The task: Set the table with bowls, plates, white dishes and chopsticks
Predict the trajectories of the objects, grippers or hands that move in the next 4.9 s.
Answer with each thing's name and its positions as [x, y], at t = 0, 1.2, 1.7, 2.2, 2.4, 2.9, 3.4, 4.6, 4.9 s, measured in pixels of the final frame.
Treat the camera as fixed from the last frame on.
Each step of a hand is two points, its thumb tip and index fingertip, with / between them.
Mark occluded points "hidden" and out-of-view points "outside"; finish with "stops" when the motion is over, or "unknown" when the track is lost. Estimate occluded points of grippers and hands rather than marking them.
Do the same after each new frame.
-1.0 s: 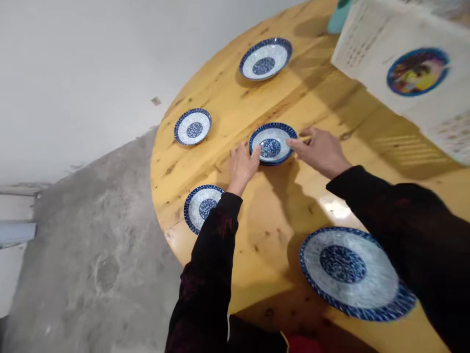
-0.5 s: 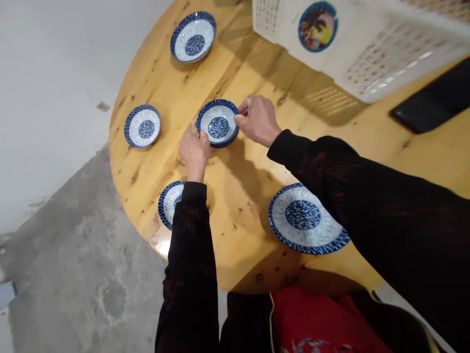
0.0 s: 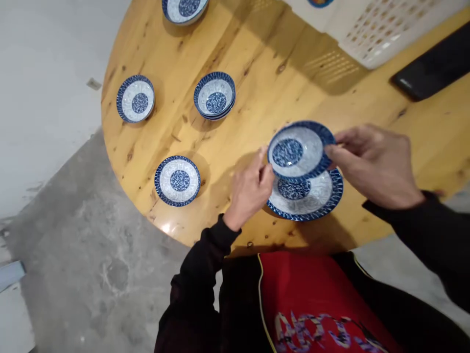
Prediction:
blue and white patterned bowl: [300, 150] [316, 184] [317, 186] [298, 187] stops
left hand: [267, 164]/[268, 147] [249, 198]/[251, 188] [248, 200]/[251, 191] [235, 216]/[238, 206] [231, 232]/[234, 221] [266, 301]/[266, 282] [232, 305]/[235, 287] [153, 171]/[161, 166] [179, 121]/[184, 114]

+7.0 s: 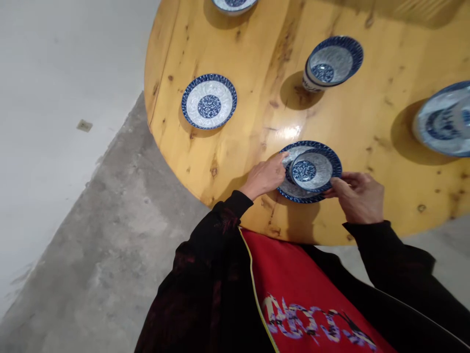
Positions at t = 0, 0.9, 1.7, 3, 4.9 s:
blue and white patterned bowl: [313, 170] [314, 172] [295, 176] stops
left hand: [280, 166]/[288, 156] [242, 180]/[246, 173] [222, 215]/[226, 205] [205, 227]/[208, 217] [168, 84]/[178, 93]
right hand: [328, 180]/[335, 178] [326, 187]/[331, 184] [266, 225]/[270, 220] [245, 218]/[243, 213] unknown

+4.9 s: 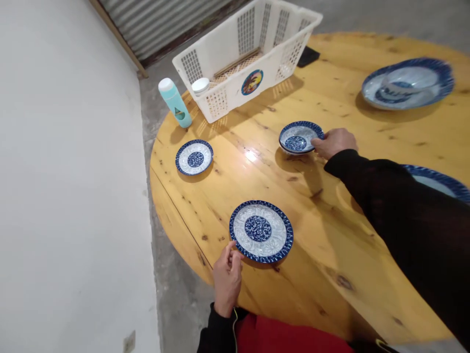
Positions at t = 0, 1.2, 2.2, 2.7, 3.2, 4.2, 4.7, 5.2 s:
blue and white patterned bowl: hidden [275, 232] [268, 234] [270, 234] [260, 237] stops
blue and white patterned bowl: hidden [303, 145] [303, 145] [303, 145] [303, 145] [303, 145] [261, 154] [221, 162]
left hand: [237, 251]/[237, 243] [259, 256]/[257, 231] [264, 264]/[260, 239] [264, 263]/[259, 238] [234, 261]/[235, 243] [213, 247]/[222, 241] [217, 235]/[225, 230] [196, 171]/[202, 168]

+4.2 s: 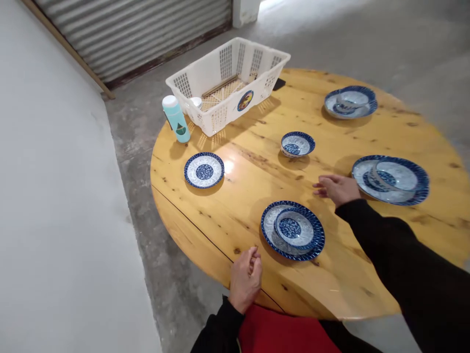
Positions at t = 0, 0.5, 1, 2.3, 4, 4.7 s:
blue and white patterned bowl: [297, 144] [272, 155] [243, 168] [206, 170] [204, 171] [198, 172]
left hand: [258, 259]/[261, 250] [257, 244]/[260, 237] [219, 180]/[221, 178] [197, 167]/[201, 172] [195, 164]/[196, 168] [180, 184]/[186, 182]

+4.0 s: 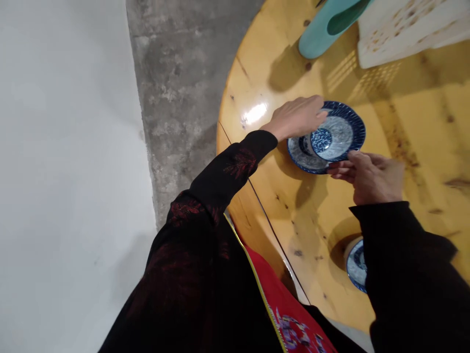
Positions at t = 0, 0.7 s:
left hand: [320, 110]/[312, 117] [277, 138]/[280, 136]
right hand: [346, 157]/[342, 161] [303, 247]/[302, 240]

